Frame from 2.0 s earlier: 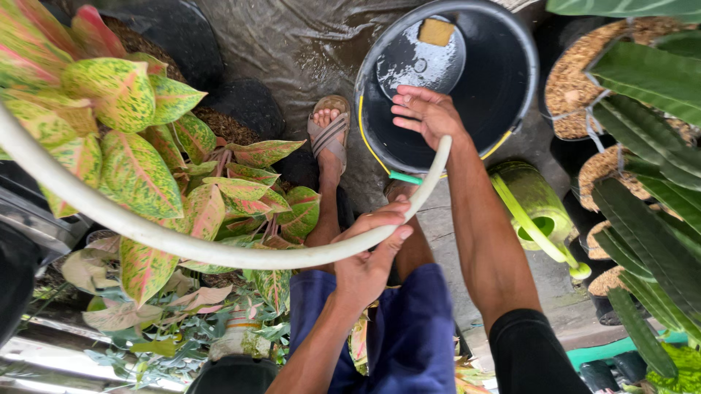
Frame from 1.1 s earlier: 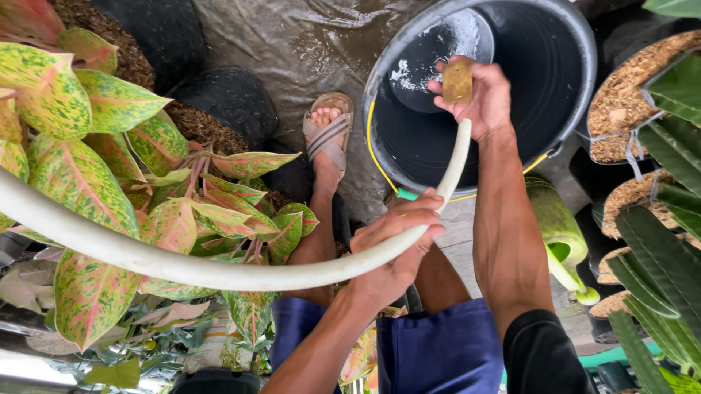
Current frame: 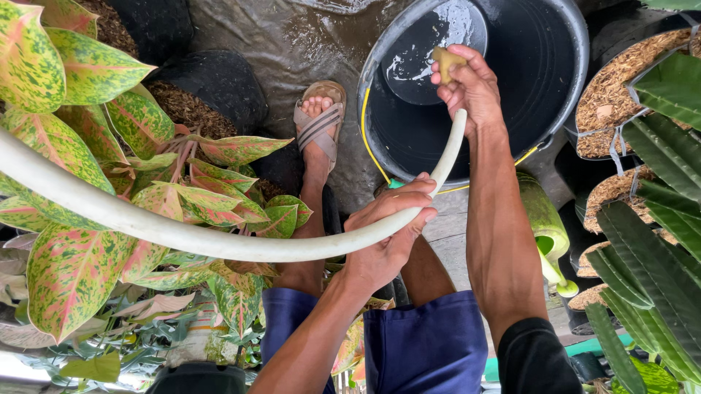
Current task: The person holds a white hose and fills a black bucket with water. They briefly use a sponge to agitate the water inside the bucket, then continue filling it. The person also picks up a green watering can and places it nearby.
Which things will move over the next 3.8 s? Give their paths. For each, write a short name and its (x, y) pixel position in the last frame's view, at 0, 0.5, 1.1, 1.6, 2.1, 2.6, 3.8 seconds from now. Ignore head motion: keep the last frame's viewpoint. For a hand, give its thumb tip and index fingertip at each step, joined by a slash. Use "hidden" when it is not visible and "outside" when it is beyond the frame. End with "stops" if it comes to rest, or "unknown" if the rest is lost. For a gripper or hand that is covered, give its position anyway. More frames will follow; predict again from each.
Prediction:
white garden hose: (230, 247) (227, 237) (226, 235) (221, 235) (230, 234) (236, 228) (245, 221)
yellow-brown sponge: (448, 65) (438, 67) (435, 82) (441, 86) (448, 81) (455, 74) (461, 61)
left hand: (433, 211)/(426, 200) (428, 209)/(421, 195) (426, 204)/(420, 190) (427, 205)/(421, 191) (430, 206)/(424, 191) (423, 206)/(419, 193) (422, 200)/(420, 185)
right hand: (451, 66)/(450, 44) (453, 73)/(448, 51) (443, 78)/(443, 66) (444, 74)/(434, 75) (467, 56)/(450, 65) (446, 69)/(448, 54) (447, 61)/(449, 43)

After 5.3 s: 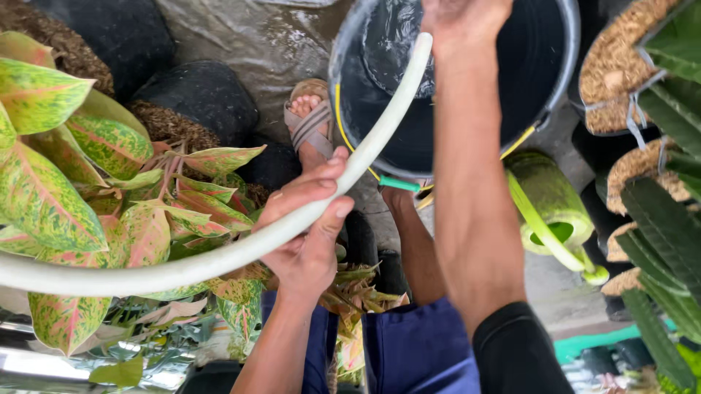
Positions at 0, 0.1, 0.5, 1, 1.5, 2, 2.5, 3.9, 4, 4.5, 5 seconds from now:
white garden hose: (208, 267) (206, 271) (205, 266) (230, 258) (231, 257) (242, 256) (250, 251) (255, 232) (268, 236) (332, 227) (389, 217)
black bucket with yellow handle: (455, 71) (455, 71) (455, 71) (455, 71) (455, 71) (455, 71) (455, 71) (458, 42) (465, 41) (445, 55) (444, 74)
left hand: (346, 204)/(327, 189) (341, 204)/(322, 190) (331, 208)/(310, 193) (423, 230)/(420, 221) (416, 211)/(409, 200) (428, 209)/(420, 196) (428, 210)/(418, 193) (425, 203)/(415, 186) (433, 205)/(422, 188) (482, 199)/(469, 178) (518, 188)/(502, 172)

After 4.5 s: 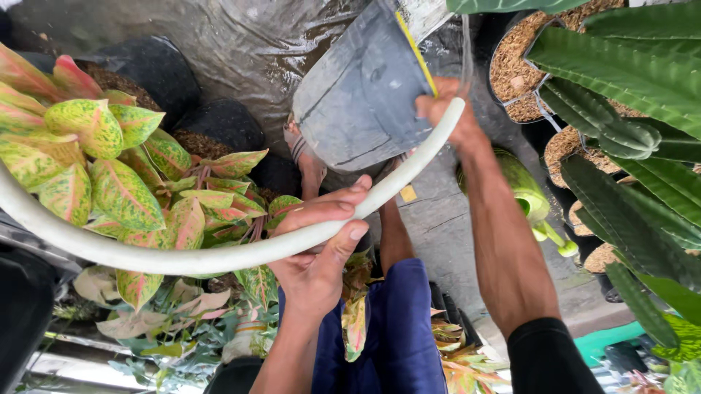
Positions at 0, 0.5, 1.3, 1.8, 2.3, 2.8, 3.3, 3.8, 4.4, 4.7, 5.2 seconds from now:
white garden hose: (214, 260) (244, 253) (261, 242) (266, 227) (314, 233) (375, 224) (310, 234) (299, 232) (249, 194) (239, 214) (212, 199)
black bucket with yellow handle: (370, 90) (366, 107) (428, 76) (432, 92) (432, 92) (432, 92) (445, 107) (451, 114) (438, 91) stops
left hand: (360, 228)/(343, 212) (382, 219)/(365, 207) (399, 205)/(388, 189) (412, 188)/(405, 176) (457, 208)/(453, 196) (518, 238)/(521, 227) (428, 206)/(424, 196) (427, 202)/(424, 193) (418, 187)/(416, 176) (415, 196)/(414, 175) (389, 180)/(383, 169)
right hand: (418, 109)/(420, 102) (424, 104)/(429, 97) (383, 154)/(381, 132) (399, 171)/(407, 147) (531, 147)/(526, 137) (581, 125)/(582, 107) (482, 138)/(504, 133) (471, 154)/(492, 138) (440, 165)/(426, 166) (432, 146)/(427, 145) (468, 87)/(475, 71)

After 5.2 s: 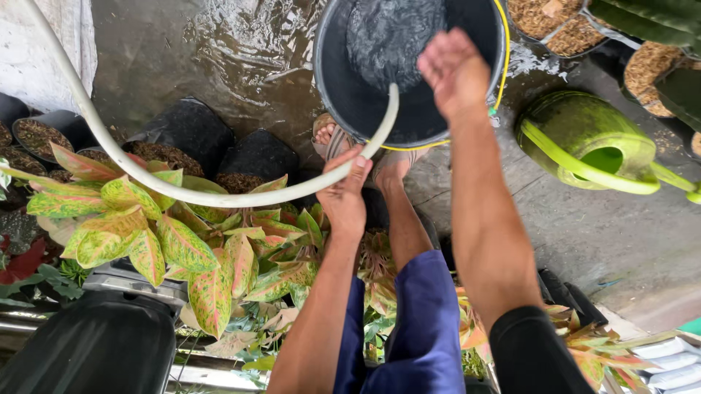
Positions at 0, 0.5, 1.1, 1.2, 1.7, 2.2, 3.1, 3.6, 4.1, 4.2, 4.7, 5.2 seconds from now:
white garden hose: (208, 199) (227, 178) (295, 171) (311, 165) (352, 155) (342, 155) (335, 216) (281, 242) (243, 248) (230, 258) (69, 311) (74, 287)
yellow-brown sponge: (457, 168) (457, 168) (457, 168) (457, 168) (457, 168) (457, 168) (446, 165) hidden hidden hidden (426, 159) (402, 150)
left hand: (362, 159)/(358, 151) (378, 153)/(373, 143) (394, 165)/(392, 155) (397, 168)/(396, 159) (425, 172)/(428, 162) (421, 170)/(422, 160) (382, 228)/(384, 222) (382, 262)/(385, 254) (370, 262)/(373, 250) (362, 266)/(362, 252) (320, 260)/(317, 237) (319, 228)/(318, 204)
right hand: (446, 53)/(451, 34) (475, 8)/outside (523, 122)/(508, 118) (529, 94)/(514, 96) (516, 68)/(509, 64) (502, 103)/(503, 97) (448, 169)/(454, 157) (483, 122)/(473, 131) (484, 140)/(468, 143) (484, 146)/(477, 142) (425, 166)/(424, 158) (406, 145)/(417, 136)

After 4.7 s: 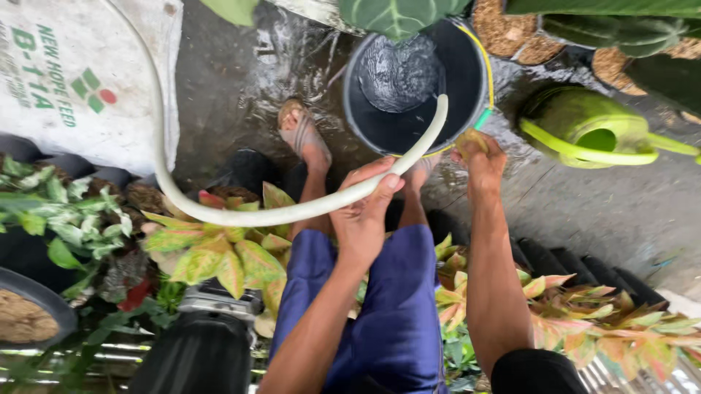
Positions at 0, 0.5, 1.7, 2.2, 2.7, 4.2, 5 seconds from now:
white garden hose: (252, 219) (255, 204) (277, 199) (271, 169) (220, 140) (387, 188) (392, 173)
yellow-brown sponge: (470, 144) (449, 144) (402, 87) stops
green watering can: (586, 127) (586, 127) (586, 127) (586, 127) (586, 127) (618, 133) (656, 118)
left hand: (394, 185)/(390, 171) (390, 166)/(388, 151) (447, 223)/(433, 191) (392, 194)/(400, 161) (404, 198)/(408, 174) (414, 202)/(410, 180) (425, 194)/(423, 175)
right hand: (468, 144)/(467, 139) (450, 133)/(459, 125) (464, 126)/(467, 122) (462, 128)/(457, 123) (467, 159)/(464, 149) (567, 142)/(566, 153) (546, 133)/(548, 141)

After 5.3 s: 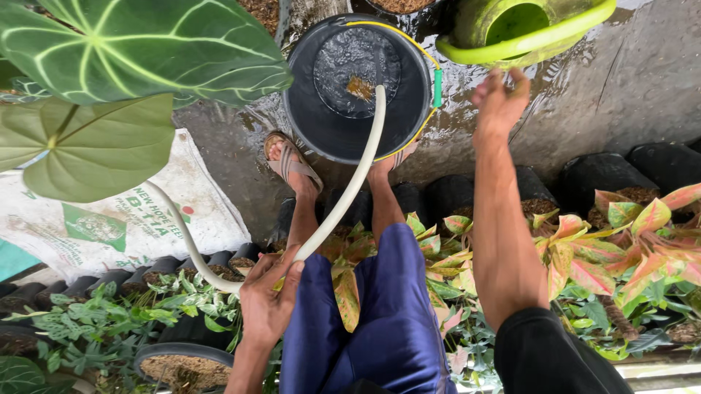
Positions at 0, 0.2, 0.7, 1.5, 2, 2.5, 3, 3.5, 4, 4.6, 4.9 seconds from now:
white garden hose: (228, 287) (210, 292) (78, 365) (30, 385) outside (42, 388) (39, 378) (49, 375) (33, 392) (30, 390) (24, 390)
left hand: (299, 263)/(294, 243) (288, 266)/(283, 244) (198, 345)/(205, 316) outside/(155, 364) outside/(146, 369) outside/(148, 373) outside/(144, 373) outside/(151, 369) stops
right hand: (491, 70)/(506, 61) (413, 132)/(416, 123) (302, 226)/(328, 207) (267, 270)/(301, 231) (248, 279)/(286, 234) (267, 274)/(294, 225) (271, 277)/(298, 232) (275, 272)/(305, 228) (261, 291)/(276, 250) (265, 286)/(284, 246) (263, 294)/(285, 249)

